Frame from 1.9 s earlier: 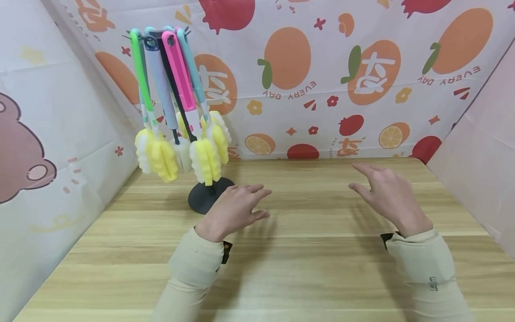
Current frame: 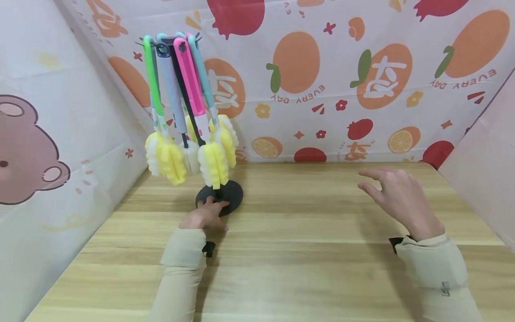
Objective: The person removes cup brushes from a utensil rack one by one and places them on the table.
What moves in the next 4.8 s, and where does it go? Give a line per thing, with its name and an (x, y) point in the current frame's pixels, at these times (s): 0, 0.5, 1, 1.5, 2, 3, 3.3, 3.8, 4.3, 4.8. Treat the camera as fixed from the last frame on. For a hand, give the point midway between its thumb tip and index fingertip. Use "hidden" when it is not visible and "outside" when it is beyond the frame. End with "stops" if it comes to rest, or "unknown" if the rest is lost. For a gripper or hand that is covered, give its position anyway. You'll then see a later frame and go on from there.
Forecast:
right hand: (347, 181) (344, 181) (333, 174) (316, 167) (302, 161) (265, 149) (259, 148) (251, 149) (244, 150) (231, 152)

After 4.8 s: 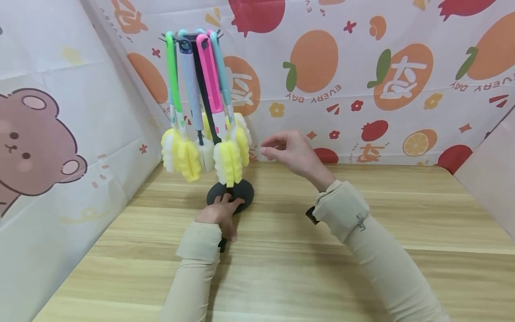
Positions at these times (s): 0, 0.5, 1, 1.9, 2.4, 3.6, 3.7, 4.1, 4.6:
right hand: (247, 150) (236, 148) (231, 139) (219, 132) (210, 132) (212, 136) stops

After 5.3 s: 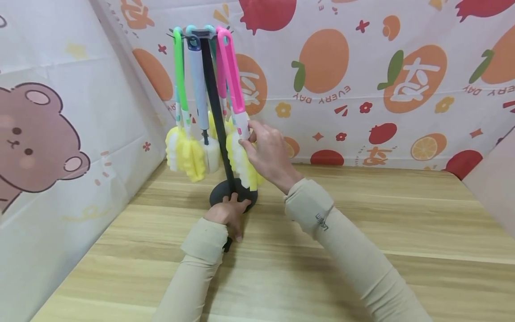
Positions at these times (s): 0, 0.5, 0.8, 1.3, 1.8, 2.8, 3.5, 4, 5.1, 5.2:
pink-handled sponge cup brush: (241, 119) (249, 120) (253, 123) (259, 126) (264, 133) (267, 146) (269, 154) (271, 164) (269, 181) (270, 183)
right hand: (227, 134) (234, 134) (238, 137) (243, 140) (247, 148) (250, 155) (253, 160) (255, 169) (254, 186) (254, 188)

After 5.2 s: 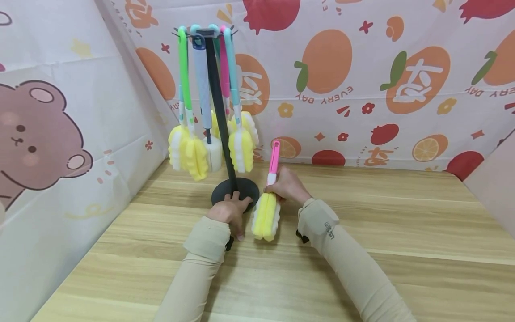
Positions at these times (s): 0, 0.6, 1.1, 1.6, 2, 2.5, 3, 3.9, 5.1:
pink-handled sponge cup brush: (271, 182) (270, 192) (269, 196) (267, 199) (266, 199) stops
right hand: (256, 188) (255, 197) (253, 200) (252, 203) (251, 203) (250, 199) (250, 200) (253, 199) (249, 181)

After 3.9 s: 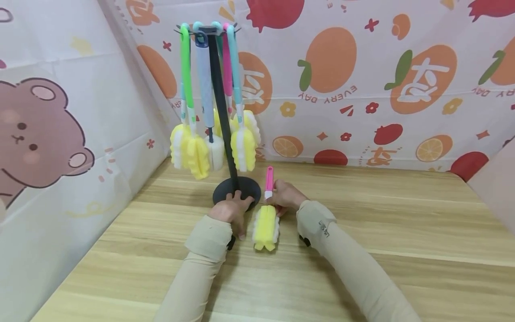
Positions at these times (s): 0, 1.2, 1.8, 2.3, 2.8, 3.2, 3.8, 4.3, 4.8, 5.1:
right hand: (254, 199) (250, 180) (251, 171) (251, 164) (247, 152) (244, 147) (240, 140) (237, 134) (229, 123) (224, 123)

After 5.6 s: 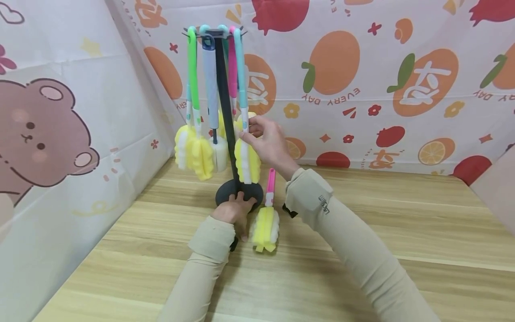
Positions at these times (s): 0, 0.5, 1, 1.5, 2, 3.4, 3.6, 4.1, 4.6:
teal-handled sponge cup brush: (245, 115) (249, 111) (252, 111) (255, 118) (262, 126) (273, 137) (275, 140) (278, 143) (280, 149)
right hand: (228, 129) (231, 126) (234, 127) (236, 131) (244, 140) (253, 149) (255, 151) (259, 153) (264, 158)

